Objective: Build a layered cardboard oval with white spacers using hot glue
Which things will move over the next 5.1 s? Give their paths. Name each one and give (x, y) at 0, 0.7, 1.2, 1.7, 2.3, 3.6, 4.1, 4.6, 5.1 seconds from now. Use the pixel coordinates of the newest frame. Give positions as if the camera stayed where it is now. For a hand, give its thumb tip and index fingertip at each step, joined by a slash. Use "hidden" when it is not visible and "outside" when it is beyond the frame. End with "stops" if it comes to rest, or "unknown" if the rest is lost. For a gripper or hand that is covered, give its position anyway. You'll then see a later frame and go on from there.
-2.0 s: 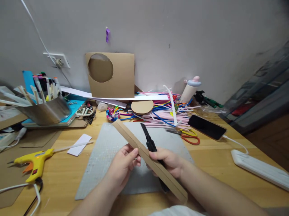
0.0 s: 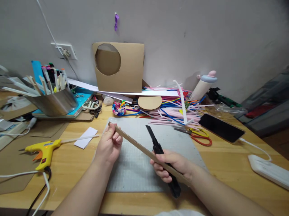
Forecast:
black utility knife: (163, 160) (160, 152) (175, 144) (209, 112) (184, 91) (177, 151) (168, 151) (165, 146) (152, 152)
long cardboard strip: (148, 153) (149, 156) (138, 135) (152, 139) (146, 136) (137, 147) (139, 141) (140, 137) (140, 132)
left hand: (115, 121)/(116, 125) (149, 144)/(146, 144) (131, 131)/(124, 134) (175, 182)/(170, 187) (148, 119)/(150, 117) (148, 104)/(143, 114) (147, 104)/(137, 117) (149, 98)/(136, 114) (147, 96)/(138, 110)
right hand: (156, 157)/(152, 163) (150, 157)/(153, 154) (171, 132)/(165, 139) (195, 110)/(197, 107) (181, 83)/(166, 83) (170, 160)/(150, 138) (169, 161)/(141, 118) (164, 157)/(145, 146) (154, 158)/(142, 151)

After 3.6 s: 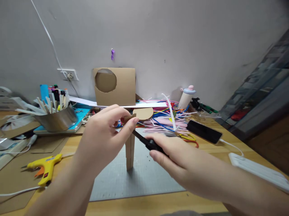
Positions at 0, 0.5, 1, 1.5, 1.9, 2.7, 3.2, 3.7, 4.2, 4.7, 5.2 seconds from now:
black utility knife: (156, 148) (148, 146) (150, 146) (145, 155) (143, 156) (149, 153) (147, 153) (152, 155) (159, 158) (168, 145) (169, 108)
long cardboard strip: (130, 145) (131, 142) (132, 139) (132, 137) (131, 137) (135, 130) (131, 129) (132, 129) (121, 128) (129, 143) (146, 156)
left hand: (135, 120)/(133, 125) (135, 119)/(129, 128) (136, 116)/(129, 126) (136, 114)/(131, 123) (138, 117)/(135, 117) (136, 136)/(130, 130) (133, 148)/(135, 148) (134, 149)/(134, 150) (133, 145)/(131, 146) (138, 142)/(138, 143) (143, 130)/(137, 122)
right hand: (151, 152)/(140, 141) (150, 154)/(132, 128) (150, 154)/(136, 147) (146, 159)/(137, 155) (144, 161)/(136, 154) (147, 156)/(138, 148) (148, 156)/(137, 148) (149, 156)/(139, 149) (151, 154)/(142, 142) (159, 138)/(163, 135) (157, 116)/(158, 109)

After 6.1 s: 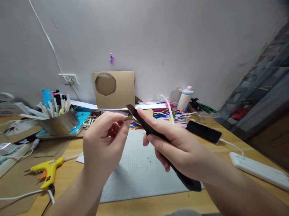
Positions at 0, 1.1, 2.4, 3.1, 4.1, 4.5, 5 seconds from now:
black utility knife: (160, 143) (159, 143) (143, 137) (139, 137) (135, 131) (142, 129) (161, 167)
long cardboard strip: (126, 120) (127, 123) (124, 138) (117, 139) (113, 142) (117, 129) (133, 142)
left hand: (129, 124)/(129, 121) (130, 125)/(130, 122) (123, 122)/(120, 120) (120, 113)/(116, 115) (117, 113)/(110, 119) (121, 104)/(111, 110) (132, 145)/(134, 136)
right hand: (150, 138)/(139, 110) (150, 138)/(139, 113) (146, 144)/(145, 148) (138, 144)/(129, 130) (138, 137)/(130, 136) (140, 135)/(128, 130) (159, 159)/(152, 145)

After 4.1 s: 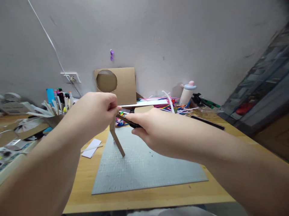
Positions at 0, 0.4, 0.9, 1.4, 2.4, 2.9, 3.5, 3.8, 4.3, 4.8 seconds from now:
black utility knife: (135, 125) (142, 123) (161, 159) (161, 165) (154, 136) (140, 123) (140, 130) (142, 144) (144, 148) (165, 144)
long cardboard strip: (115, 136) (118, 123) (134, 136) (116, 158) (142, 122) (126, 141) (127, 139) (128, 136) (127, 140) (140, 147)
left hand: (118, 108)/(111, 114) (121, 99)/(112, 104) (133, 139)/(136, 131) (135, 147)/(139, 141) (138, 125)/(133, 118) (126, 108)/(115, 115) (128, 109)/(116, 118) (125, 106)/(113, 115) (122, 107)/(110, 115) (104, 116)/(103, 122)
right hand: (139, 131)/(132, 130) (141, 128)/(129, 123) (160, 152)/(153, 139) (159, 158)/(153, 149) (152, 140)/(146, 129) (137, 129)/(132, 120) (143, 135)/(133, 126) (144, 149)/(135, 143) (143, 154)/(134, 139) (164, 147)/(161, 140)

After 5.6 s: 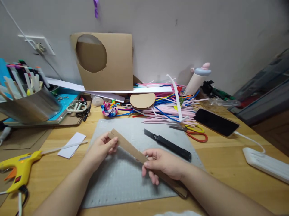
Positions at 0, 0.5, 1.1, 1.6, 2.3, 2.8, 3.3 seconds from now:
long cardboard strip: (144, 161) (142, 165) stops
long cardboard strip: (145, 160) (149, 155) (153, 158) (154, 158) (158, 148) (122, 145) (128, 161)
red and yellow scissors: (191, 130) (191, 130) (191, 130) (187, 128) (192, 144) (179, 170) (154, 181)
left hand: (119, 137)/(115, 141) (119, 140)/(113, 143) (115, 137)/(113, 132) (136, 138)/(139, 136) (134, 144)/(133, 148) (134, 152)/(132, 155) (128, 158)/(128, 163)
right hand: (143, 164)/(141, 162) (146, 151)/(146, 157) (154, 145)/(148, 141) (192, 135)/(188, 131) (200, 152)/(192, 144) (172, 172)/(168, 168) (147, 186)/(148, 197)

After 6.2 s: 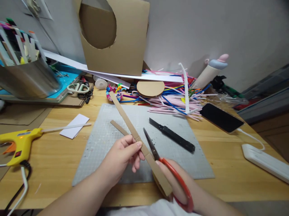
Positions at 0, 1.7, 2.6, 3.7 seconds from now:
long cardboard strip: (121, 129) (143, 155) (149, 159) (144, 157)
long cardboard strip: (140, 143) (143, 134) hidden hidden
red and yellow scissors: (162, 165) (181, 163) (167, 161) hidden
left hand: (145, 142)/(140, 149) (129, 145)/(131, 145) (135, 137)/(135, 150) (135, 136)/(134, 151)
right hand: (152, 159)/(152, 175) (176, 165)/(179, 169) (161, 161)/(167, 171) unknown

